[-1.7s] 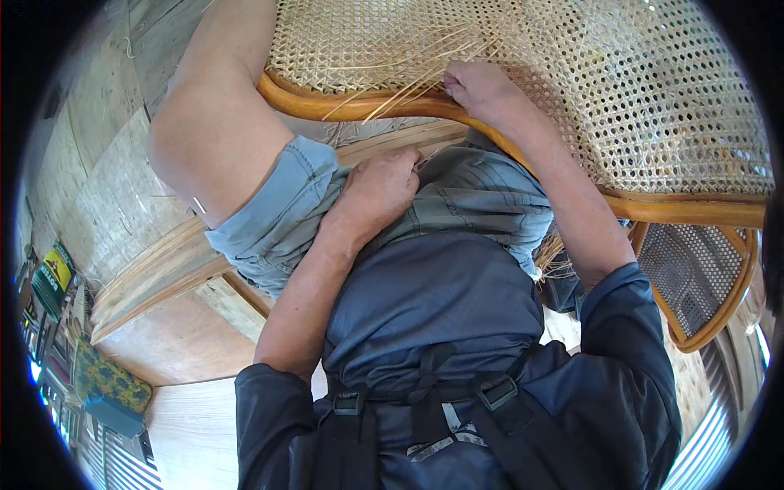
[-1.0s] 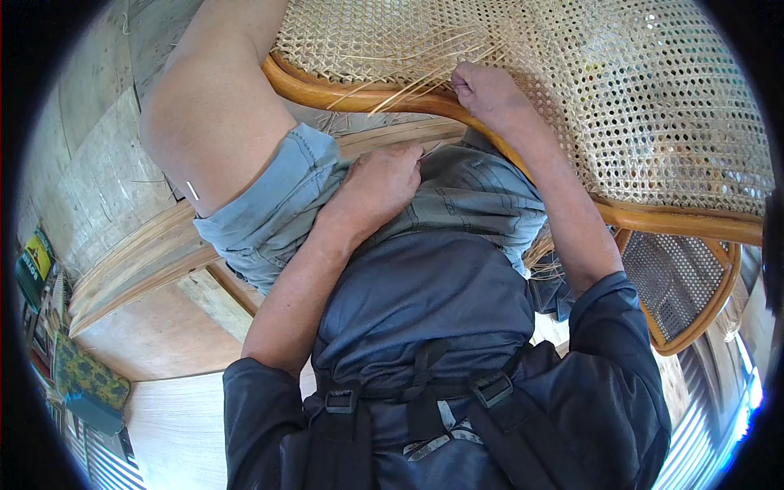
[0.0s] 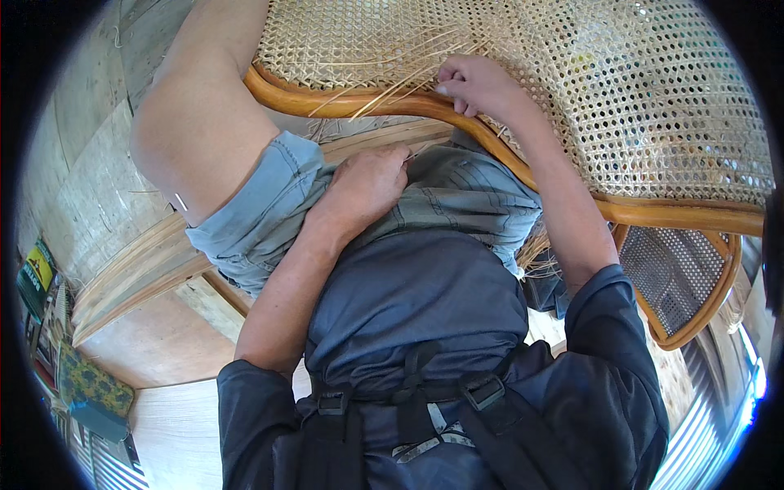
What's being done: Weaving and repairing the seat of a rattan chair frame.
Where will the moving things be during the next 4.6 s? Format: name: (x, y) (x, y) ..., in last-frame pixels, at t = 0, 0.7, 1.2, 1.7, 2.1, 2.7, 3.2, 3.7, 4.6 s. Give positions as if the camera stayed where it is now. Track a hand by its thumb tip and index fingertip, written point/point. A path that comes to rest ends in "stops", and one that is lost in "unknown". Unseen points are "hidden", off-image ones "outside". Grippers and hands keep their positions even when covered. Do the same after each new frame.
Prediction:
small pointed metal weaving tool: (413, 154) (450, 122) (499, 62) (488, 52) (458, 75) (466, 72) (466, 69) (465, 103) (444, 103)
left hand: (400, 164)/(397, 161) (462, 131)/(477, 122) (385, 78)/(422, 78) (393, 79)/(416, 76) (394, 84)/(415, 77) (397, 82)/(421, 74) (400, 83)/(419, 78) (439, 108)/(442, 101) (427, 71)/(419, 62)
right hand: (442, 84)/(446, 85) (431, 172)/(417, 155) (492, 67)/(487, 71) (464, 60)/(467, 56) (454, 75)/(454, 73) (456, 73)/(456, 68) (454, 72)/(455, 74) (474, 108)/(474, 116) (456, 112)/(458, 117)

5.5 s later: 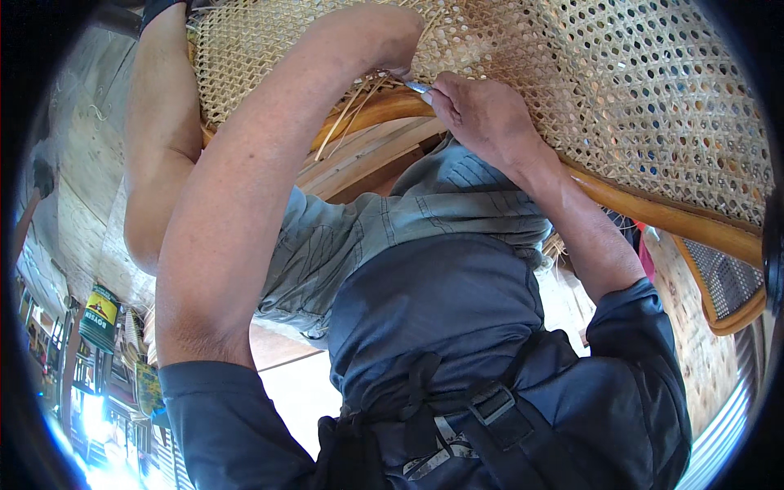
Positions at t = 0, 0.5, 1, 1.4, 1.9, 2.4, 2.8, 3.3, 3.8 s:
small pointed metal weaving tool: (420, 88) (418, 73) (454, 81) (432, 83) (427, 84) (431, 85) (353, 139) (375, 128) (389, 118)
left hand: (395, 68)/(386, 53) (400, 54)/(396, 54) (399, 63)/(389, 52) (393, 60)/(383, 51) (391, 65)/(392, 50) (384, 67)/(377, 63) (376, 115)/(406, 120) (386, 118)/(402, 132) (405, 120)/(405, 131)
right hand: (433, 96)/(446, 97) (436, 70)/(444, 67) (460, 84)/(473, 91) (444, 88)/(456, 93) (439, 86)/(451, 92) (443, 91)/(458, 94) (401, 169)/(395, 149) (484, 4)/outside (449, 26)/(439, 18)

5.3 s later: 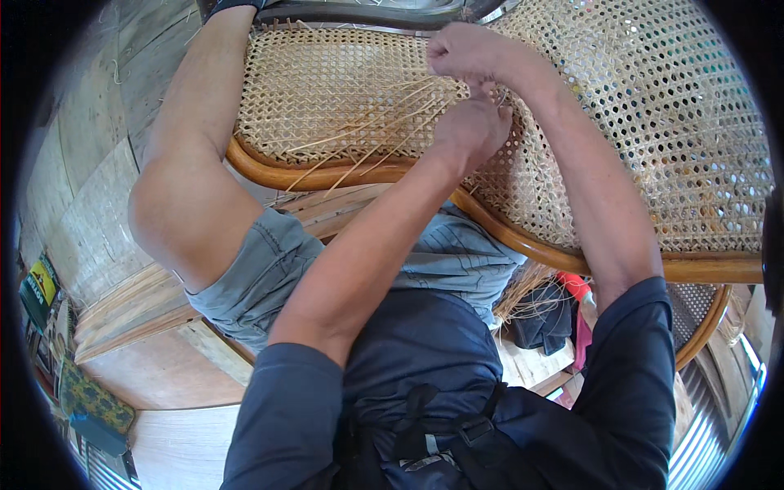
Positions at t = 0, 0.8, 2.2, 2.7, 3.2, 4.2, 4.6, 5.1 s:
left hand: (500, 114)/(463, 93) (429, 100)/(429, 99) (370, 92)/(359, 90) (431, 93)/(424, 92) (453, 92)/(452, 86) (418, 93)/(409, 92) (378, 106)/(373, 101) (380, 117)/(367, 115)
right hand: (433, 67)/(439, 68) (484, 71)/(490, 73) (426, 78)/(426, 74) (487, 88)/(485, 86) (472, 84)/(479, 80) (478, 89)/(474, 81) (468, 91)/(460, 81) (480, 79)/(484, 76)

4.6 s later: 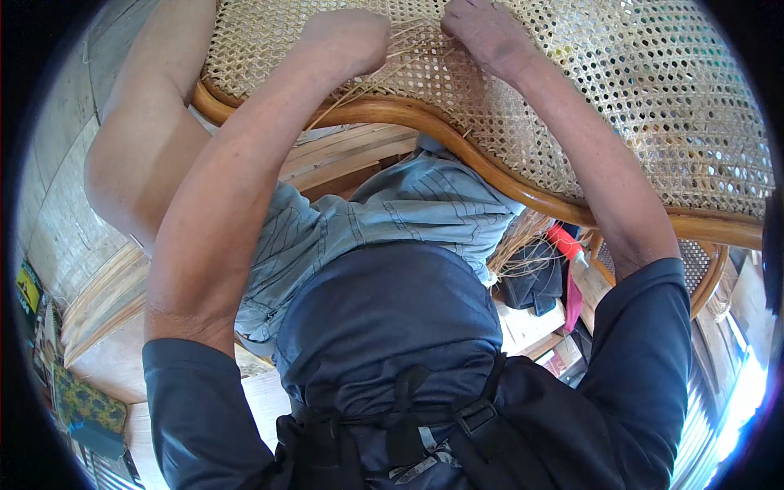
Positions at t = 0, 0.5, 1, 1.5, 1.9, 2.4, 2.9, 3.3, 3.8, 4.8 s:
small pointed metal weaving tool: hidden (377, 54) (448, 65) (384, 112) (362, 70) (399, 33) hidden hidden hidden hidden
left hand: (361, 48)/(355, 44) (364, 56)/(348, 56) (429, 83)/(414, 95) (371, 135)/(365, 148) (357, 103)/(364, 105) (399, 41)/(389, 43) (390, 46)/(385, 53) (391, 43)/(385, 46) (412, 45)/(397, 39) (369, 57)/(349, 58)
right hand: (460, 34)/(451, 24) (471, 26)/(475, 25) (464, 27)/(465, 26) (464, 23)/(459, 16) (389, 24)/(404, 22) (461, 36)/(460, 37) (461, 34)/(458, 34) (449, 32)/(449, 31) (436, 39)/(439, 39) (415, 11)/(422, 16)

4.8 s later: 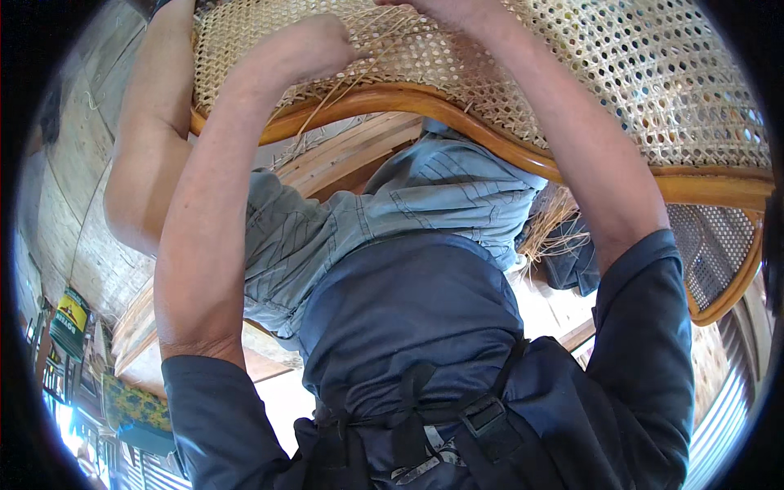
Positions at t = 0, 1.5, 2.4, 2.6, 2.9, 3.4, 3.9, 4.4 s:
left hand: (349, 50)/(331, 55) (398, 43)/(382, 35) (399, 42)/(380, 37) (401, 40)/(384, 36) (394, 45)/(381, 42) (377, 40)/(355, 44) (333, 59)/(323, 64) (317, 81)/(306, 92)
right hand: outside (437, 25)/(439, 27) (436, 37)/(438, 40) (437, 32)/(438, 32) (437, 31)/(437, 32) (425, 26)/(417, 20) (439, 18)/(418, 12) (432, 24)/(420, 18)

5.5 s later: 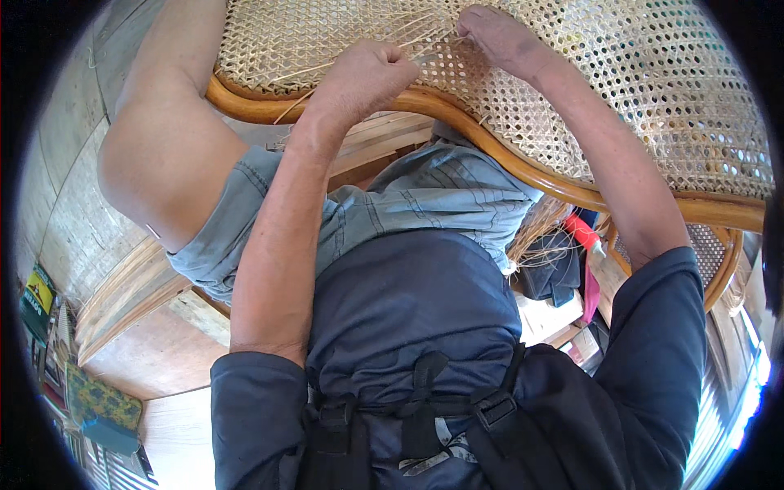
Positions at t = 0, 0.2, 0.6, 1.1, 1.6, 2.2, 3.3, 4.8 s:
small pointed metal weaving tool: (424, 59) (423, 68) (406, 103) (310, 65) (330, 14) outside (451, 25) (437, 25)
black loop-handled pruning shears: hidden hidden hidden hidden (488, 261) (497, 273) (474, 155) (480, 133)
left hand: (409, 70)/(390, 85) (408, 75)/(391, 89) (398, 105)/(380, 122) (309, 79)/(317, 84) (342, 19)/(339, 17) (454, 21)/(440, 19) (452, 43)/(427, 47) (443, 40)/(420, 49)
right hand: (478, 40)/(467, 33) (472, 37)/(455, 28) (467, 22)/(456, 17) (493, 132)/(486, 124) (507, 251)/(501, 249) (495, 275)/(497, 264) (463, 117)/(460, 154) (468, 82)/(463, 126)

